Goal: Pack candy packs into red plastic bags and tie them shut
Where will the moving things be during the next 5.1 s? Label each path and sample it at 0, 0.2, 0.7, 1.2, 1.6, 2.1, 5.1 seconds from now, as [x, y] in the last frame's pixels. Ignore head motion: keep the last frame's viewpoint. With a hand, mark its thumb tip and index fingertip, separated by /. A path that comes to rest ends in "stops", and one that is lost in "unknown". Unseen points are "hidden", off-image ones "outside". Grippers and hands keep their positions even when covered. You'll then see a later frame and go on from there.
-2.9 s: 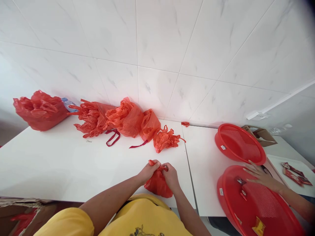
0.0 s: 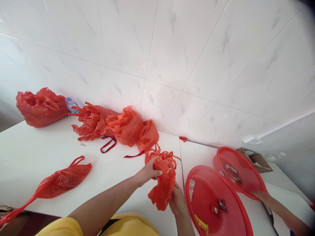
red plastic bag: [163, 185] [158, 178] [165, 186] [165, 192] [157, 193] [169, 172] [159, 187]
handful of candy packs: [213, 209] [213, 209] [213, 209] [213, 209] [213, 209] [213, 209] [211, 185]
left hand: [163, 171]/[161, 158] [153, 164]/[154, 158] [155, 206]/[157, 207] [154, 199]/[156, 179] [150, 167]/[148, 168] [135, 156]/[132, 160] [146, 173]/[146, 174]
right hand: [170, 182]/[167, 179] [171, 182]/[172, 185] [169, 180]/[168, 183] [175, 180]/[176, 182] [169, 192]/[168, 190] [185, 192]/[188, 183] [201, 187]/[202, 183]

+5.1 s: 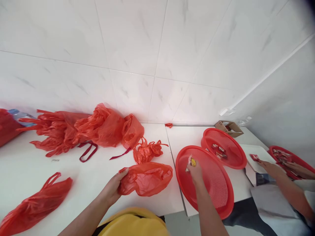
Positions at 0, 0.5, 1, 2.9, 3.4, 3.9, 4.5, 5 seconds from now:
red plastic bag: [147, 179] [142, 177] [140, 175] [136, 179] [138, 175] [142, 186] [139, 196] [137, 192]
handful of candy packs: [191, 163] [143, 175] [130, 174] [137, 178] [166, 189] hidden hidden hidden
left hand: [131, 170]/[132, 171] [129, 168]/[130, 175] [118, 165]/[112, 177] [115, 165]/[116, 160] unknown
right hand: [188, 165]/[188, 161] [148, 177]/[147, 171] unknown

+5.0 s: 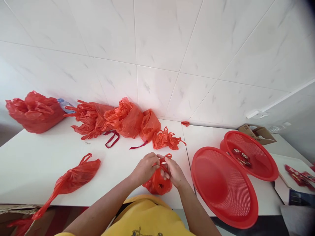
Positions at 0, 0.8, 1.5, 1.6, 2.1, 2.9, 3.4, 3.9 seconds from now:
red plastic bag: [158, 182] [157, 178] [151, 179] [152, 179] [154, 180] [155, 181] [155, 183] [157, 180]
left hand: [156, 166]/[158, 169] [154, 163]/[155, 165] [137, 171]/[139, 173] [139, 172]/[141, 174] [145, 177]/[148, 179] [145, 175]/[149, 177] [146, 175]/[148, 178] [146, 172]/[148, 175]
right hand: [166, 158]/[157, 161] [164, 163]/[160, 160] [158, 169]/[155, 163] [154, 174]/[151, 167] [160, 169]/[156, 165] [165, 170]/[163, 163] [162, 184]/[161, 180] [167, 167]/[168, 173]

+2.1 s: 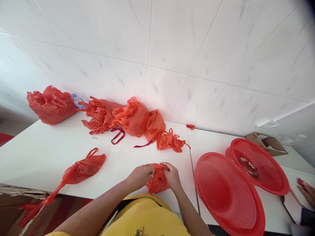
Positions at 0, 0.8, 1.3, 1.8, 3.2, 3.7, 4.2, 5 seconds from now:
red plastic bag: [157, 180] [159, 180] [158, 182] [160, 180] [115, 160] [107, 154] stops
red plastic bag: hidden hidden hidden hidden [167, 140] [167, 140] [170, 147] [162, 176]
crumpled red plastic bag: [170, 141] [170, 141] [170, 141] [170, 141] [170, 141] [170, 141] [181, 146] [167, 147]
left hand: [149, 175]/[152, 178] [149, 174]/[153, 176] [150, 174]/[151, 177] [150, 171]/[152, 174] [112, 160]/[118, 156] [134, 167]/[139, 155] [164, 143]/[169, 138] [152, 170]/[156, 167]
right hand: [164, 170]/[160, 165] [169, 171]/[167, 164] [166, 184]/[164, 180] [171, 168]/[172, 174] [174, 169]/[173, 166] [176, 146]/[176, 137] [188, 157]/[185, 156] [173, 154]/[172, 153]

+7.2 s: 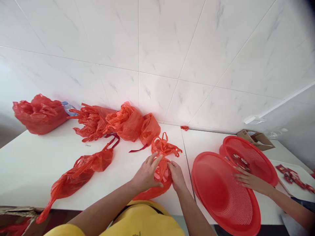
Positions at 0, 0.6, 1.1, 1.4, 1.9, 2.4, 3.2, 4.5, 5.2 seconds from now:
red plastic bag: [157, 182] [157, 162] [154, 184] [153, 177] [156, 177] [161, 172] [161, 174] stops
left hand: [158, 178]/[161, 159] [131, 151]/[135, 150] [135, 171]/[136, 171] [132, 168]/[132, 167] [130, 165]/[130, 165] [139, 161]/[140, 161] [154, 181]/[156, 176] [148, 172]/[155, 162] [147, 171]/[143, 160]
right hand: [168, 163]/[168, 167] [183, 167]/[182, 164] [177, 184]/[173, 172] [175, 189]/[175, 187] [181, 174]/[179, 174] [186, 172]/[186, 169] [161, 179]/[160, 170] [165, 175]/[163, 166] [162, 172]/[161, 163]

